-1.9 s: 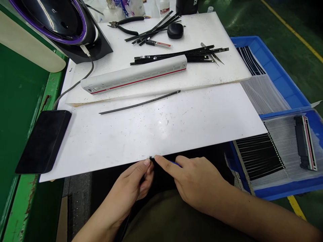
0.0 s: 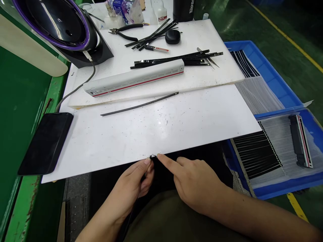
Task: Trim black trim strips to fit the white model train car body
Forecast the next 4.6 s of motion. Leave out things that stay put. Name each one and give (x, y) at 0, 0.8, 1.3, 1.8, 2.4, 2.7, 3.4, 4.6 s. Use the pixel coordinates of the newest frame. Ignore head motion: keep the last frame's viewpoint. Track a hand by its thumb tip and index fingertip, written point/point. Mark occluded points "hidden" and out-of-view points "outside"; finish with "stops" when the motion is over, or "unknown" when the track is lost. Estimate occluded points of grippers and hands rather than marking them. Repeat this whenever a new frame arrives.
black trim strip: (142, 179) (142, 179) (142, 180) (140, 180) (137, 181) (138, 180) (138, 180) (133, 188)
blue utility knife: (176, 162) (174, 165) hidden hidden hidden hidden hidden (166, 154)
left hand: (152, 159)/(150, 176) (152, 158)/(150, 176) (151, 158)/(150, 176) (150, 159)/(149, 175) (147, 160)/(147, 176) (147, 159)/(147, 176) (148, 159)/(147, 176) (145, 163)/(148, 177)
right hand: (179, 173)/(158, 156) (178, 175)/(158, 156) (176, 180)/(156, 159) (177, 178)/(157, 157) (176, 175)/(154, 158) (176, 174)/(153, 158) (177, 173)/(154, 158) (181, 168)/(161, 148)

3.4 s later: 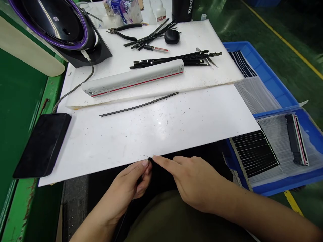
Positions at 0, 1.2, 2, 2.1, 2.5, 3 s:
black trim strip: (139, 181) (135, 189) (128, 191) (127, 193) outside (137, 189)
blue utility knife: hidden (167, 154) (192, 113) (190, 112) (193, 119) (195, 117)
left hand: (149, 159)/(148, 176) (147, 163)/(149, 177) (136, 164)/(142, 180) (136, 164)/(144, 179) unknown
right hand: (178, 173)/(155, 158) (183, 167)/(162, 148) (206, 133)/(189, 108) (206, 129)/(189, 106) (197, 122)/(190, 112) (202, 135)/(191, 126)

